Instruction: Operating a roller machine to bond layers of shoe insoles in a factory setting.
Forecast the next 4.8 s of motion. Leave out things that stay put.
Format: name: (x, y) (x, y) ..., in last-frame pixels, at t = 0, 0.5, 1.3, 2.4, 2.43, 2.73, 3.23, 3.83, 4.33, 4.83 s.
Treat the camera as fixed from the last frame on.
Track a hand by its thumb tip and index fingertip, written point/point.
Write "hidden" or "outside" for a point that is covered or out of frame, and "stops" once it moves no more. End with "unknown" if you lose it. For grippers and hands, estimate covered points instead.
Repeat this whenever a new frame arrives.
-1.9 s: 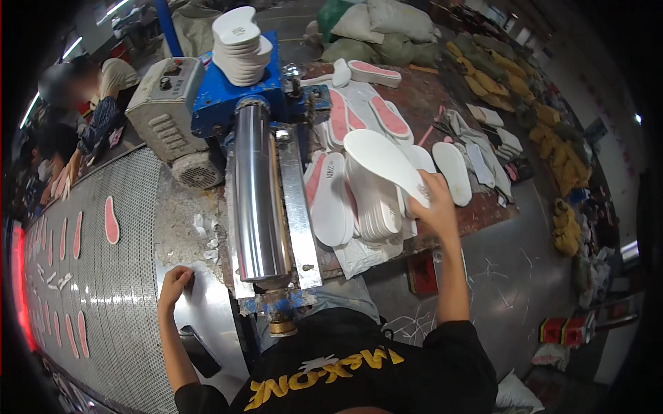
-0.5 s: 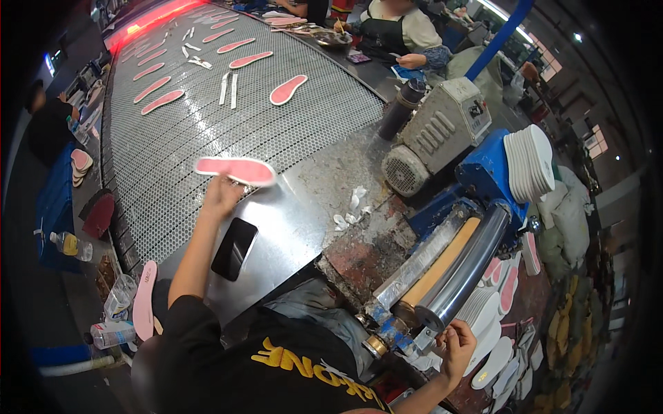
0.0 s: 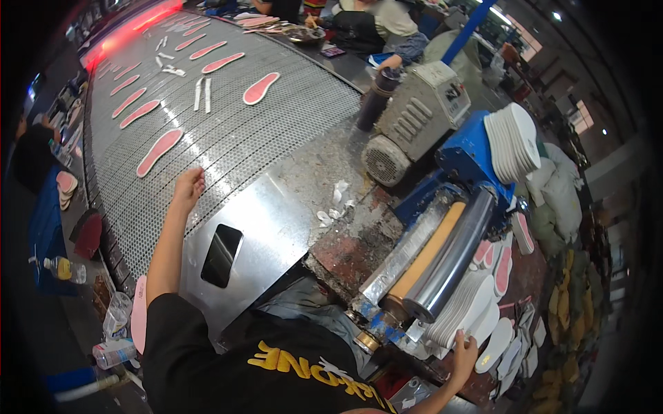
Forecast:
white and pink insole: (471, 305) (482, 310) (463, 274) (202, 176) (196, 177) (177, 165) stops
white and pink insole: (524, 135) (524, 135) (524, 135) (524, 135) (524, 135) (524, 135) (527, 125) (477, 263) (396, 195) (282, 203)
left hand: (200, 167)/(201, 171) (312, 188)/(310, 194) (398, 245)/(440, 209) (202, 189)/(212, 184) (191, 188)/(200, 183) (205, 209)/(208, 207) (283, 243)/(287, 238) (383, 234)/(409, 202) (381, 192)/(428, 180) (257, 197)/(281, 208)
right hand: (462, 335)/(474, 336) (452, 334)/(469, 332) (443, 311)/(467, 278) (469, 313)/(463, 312) (473, 313)/(467, 311) (528, 222)/(535, 215) (524, 142)/(536, 154) (517, 287)/(511, 278) (467, 269)/(458, 260) (469, 298)/(463, 293)

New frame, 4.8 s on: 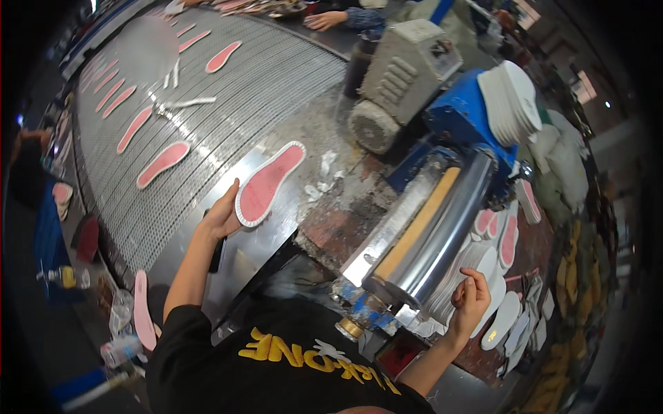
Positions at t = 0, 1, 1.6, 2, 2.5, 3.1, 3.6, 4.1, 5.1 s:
white and pink insole: (269, 183) (252, 81) stops
white and pink insole: (479, 269) (470, 281) (484, 289) (471, 259) (397, 197) (309, 188) (180, 205) (187, 200) hidden
white and pink insole: (522, 93) (522, 93) (522, 93) (522, 93) (522, 93) (522, 93) (522, 93) (522, 93) (510, 257)
left hand: (238, 181)/(266, 189) (276, 177)/(269, 186) (275, 187)/(269, 189) (390, 187)/(408, 156) (358, 192)/(417, 165) (293, 186)/(315, 184) (184, 200)/(196, 193) (175, 183)/(178, 180) (231, 183)/(235, 164)
right hand: (469, 276)/(463, 270) (449, 314)/(464, 314) (478, 327)/(492, 319) (506, 292)/(505, 276) (451, 271)/(437, 261) (450, 297)/(442, 293) (464, 290)/(457, 287) (547, 133)/(567, 137) (550, 270)/(545, 261)

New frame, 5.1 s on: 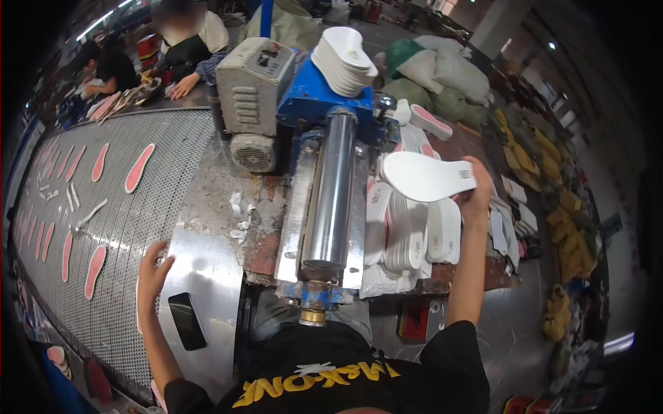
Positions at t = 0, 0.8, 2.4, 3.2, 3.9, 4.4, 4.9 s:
white and pink insole: (427, 176) (257, 183) (143, 214) stops
left hand: (171, 260)/(166, 243) (216, 206)/(237, 157) (203, 235)/(202, 245) (204, 235)/(202, 243) (201, 236)/(198, 246) (185, 232)/(190, 237) (212, 348)/(226, 312)
right hand: (476, 161)/(465, 157) (376, 208)/(364, 207) unknown

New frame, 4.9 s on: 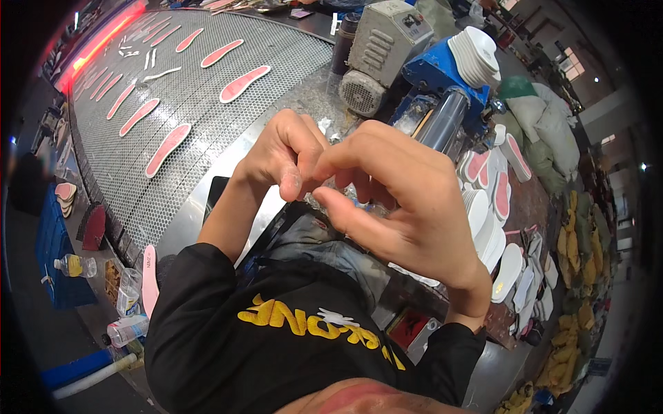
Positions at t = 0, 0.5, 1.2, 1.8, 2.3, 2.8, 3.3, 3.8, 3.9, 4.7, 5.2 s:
white and pink insole: (482, 50) (482, 50) (482, 50) (482, 50) (482, 50) (482, 50) (482, 50) (482, 50) (482, 50) (484, 43) (494, 41)
left hand: (272, 199)/(296, 185) (299, 231)/(312, 202) (290, 251)/(327, 214) (310, 245)/(331, 209) (306, 248)/(330, 210) (307, 248)/(329, 208) (320, 246)/(331, 221) (313, 249)/(319, 221) (308, 252)/(319, 223) (298, 166)/(290, 158) (320, 176)/(310, 164)
right hand: (335, 192)/(330, 171) (331, 215)/(326, 205) (334, 233)/(338, 211) (336, 229)/(337, 216) (333, 228)/(339, 215) (344, 236)/(344, 216) (342, 241)/(334, 232) (309, 255)/(312, 236) (311, 251)/(313, 230) (477, 41)/(500, 53) (521, 58)/(523, 60)

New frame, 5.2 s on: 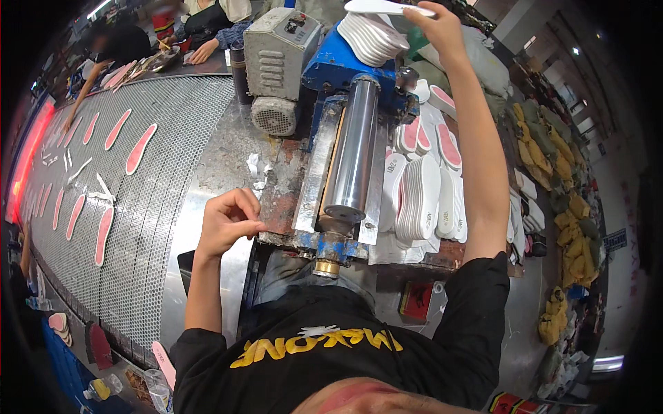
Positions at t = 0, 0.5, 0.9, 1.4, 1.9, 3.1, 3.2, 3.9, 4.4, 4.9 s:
white and pink insole: (385, 7) (419, 152) (352, 143) (238, 157) (185, 200) (167, 143) stops
white and pink insole: (429, 195) (429, 195) (429, 195) (429, 195) (429, 195) (436, 194) (436, 194) (438, 185) (362, 156) (243, 179)
left hand: (267, 225)/(252, 217) (273, 169)/(281, 165) (301, 166)/(327, 116) (214, 179)/(234, 167) (152, 206)/(172, 202) (205, 191)/(217, 201) (205, 191)/(217, 200) (250, 171)/(257, 151) (299, 168)/(324, 117) (243, 197)/(249, 175)
right hand: (419, 13)/(422, 14) (475, 143)/(466, 135) (409, 152)/(401, 144) (419, 178)/(411, 180) (426, 210)/(421, 214) (424, 225)/(441, 223) (424, 226)/(442, 224) (483, 194)/(474, 188) (400, 162)/(382, 164) (413, 196)/(401, 198)

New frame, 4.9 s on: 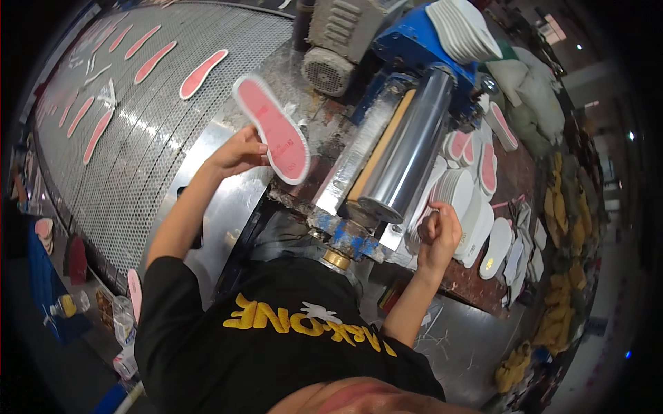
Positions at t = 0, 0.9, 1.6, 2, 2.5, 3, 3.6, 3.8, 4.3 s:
white and pink insole: (271, 128) (143, 158) (133, 148) stops
white and pink insole: (474, 25) (474, 25) (490, 27) (465, 168) (370, 113) (213, 80) (206, 101) (235, 83) (233, 77)
white and pink insole: (458, 197) (458, 197) (458, 197) (458, 197) (458, 197) (458, 197) (458, 197) (458, 197) (467, 212)
left hand: (265, 147)/(278, 125) (142, 166)/(149, 162) (229, 151)/(236, 166) (311, 135)/(320, 109) (306, 112)/(362, 76) (180, 93)/(209, 93) (177, 105)/(185, 110) (209, 82)/(214, 87) (207, 84)/(210, 89)
right hand: (444, 207)/(431, 203) (501, 179)/(496, 167) (542, 59)/(529, 56) (513, 172)/(508, 161) (432, 163)/(426, 157) (454, 192)/(452, 181) (459, 227)/(454, 224) (465, 247)/(464, 241) (436, 236)/(449, 246)

